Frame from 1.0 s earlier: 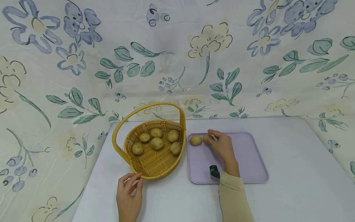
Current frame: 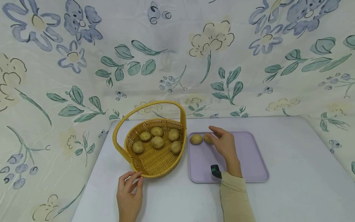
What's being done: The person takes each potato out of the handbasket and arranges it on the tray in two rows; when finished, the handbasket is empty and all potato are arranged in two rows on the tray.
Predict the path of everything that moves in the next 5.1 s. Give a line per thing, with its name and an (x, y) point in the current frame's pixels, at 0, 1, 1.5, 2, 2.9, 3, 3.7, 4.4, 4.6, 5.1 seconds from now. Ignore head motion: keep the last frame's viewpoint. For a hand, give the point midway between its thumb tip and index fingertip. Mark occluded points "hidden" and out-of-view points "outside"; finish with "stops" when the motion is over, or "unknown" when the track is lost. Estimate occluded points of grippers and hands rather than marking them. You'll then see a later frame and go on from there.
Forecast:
right hand: (204, 131) (190, 132) (177, 133) (165, 134) (150, 129) (149, 129) (146, 132) (146, 135) (146, 136) (148, 138)

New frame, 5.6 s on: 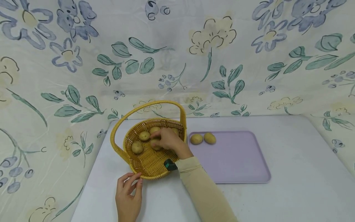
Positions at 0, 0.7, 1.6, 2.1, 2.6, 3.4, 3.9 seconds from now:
small yellow-brown potato: (156, 143) (156, 144) (155, 145) (153, 144) (150, 142) (150, 139) (153, 139)

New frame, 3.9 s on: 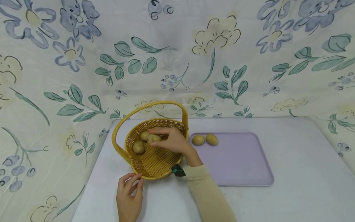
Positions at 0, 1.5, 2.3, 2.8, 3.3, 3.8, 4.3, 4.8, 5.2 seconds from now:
small yellow-brown potato: (155, 139) (165, 143) (173, 140) (177, 140) (187, 140) (194, 139) (203, 137) (215, 137) (224, 137)
right hand: (146, 138) (157, 143) (166, 140) (170, 140) (180, 139) (187, 138) (196, 137) (207, 137) (217, 136)

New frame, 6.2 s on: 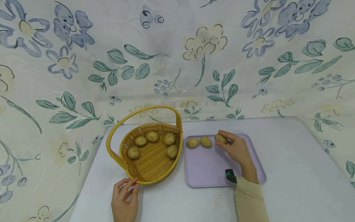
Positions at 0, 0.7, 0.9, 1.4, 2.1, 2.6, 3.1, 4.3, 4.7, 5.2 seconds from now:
right hand: (214, 138) (213, 139) (213, 140) (212, 140) (213, 138) (215, 133) (212, 133) (166, 143) (162, 146) (157, 149)

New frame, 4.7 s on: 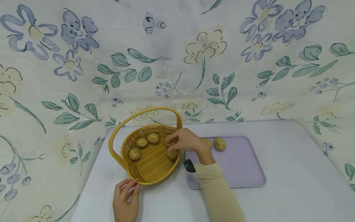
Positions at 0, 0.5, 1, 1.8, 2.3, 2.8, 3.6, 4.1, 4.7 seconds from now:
small yellow-brown potato: (173, 154) (173, 154) (173, 154) (173, 154) (173, 154) (173, 154) (159, 148) (158, 149) (157, 152)
right hand: (163, 147) (158, 150) (154, 150) (152, 151) (150, 144) (149, 144) (149, 146) (149, 149) (148, 153)

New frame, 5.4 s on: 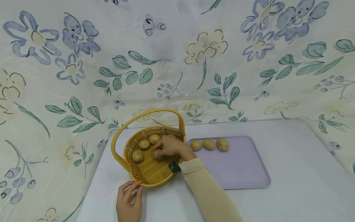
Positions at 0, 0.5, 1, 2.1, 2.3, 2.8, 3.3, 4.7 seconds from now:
small yellow-brown potato: (159, 154) (156, 152) (159, 150) (184, 149) (189, 148) (199, 145) (215, 142) (236, 143)
right hand: (149, 154) (147, 152) (151, 150) (179, 150) (184, 149) (195, 145) (210, 142) (231, 138)

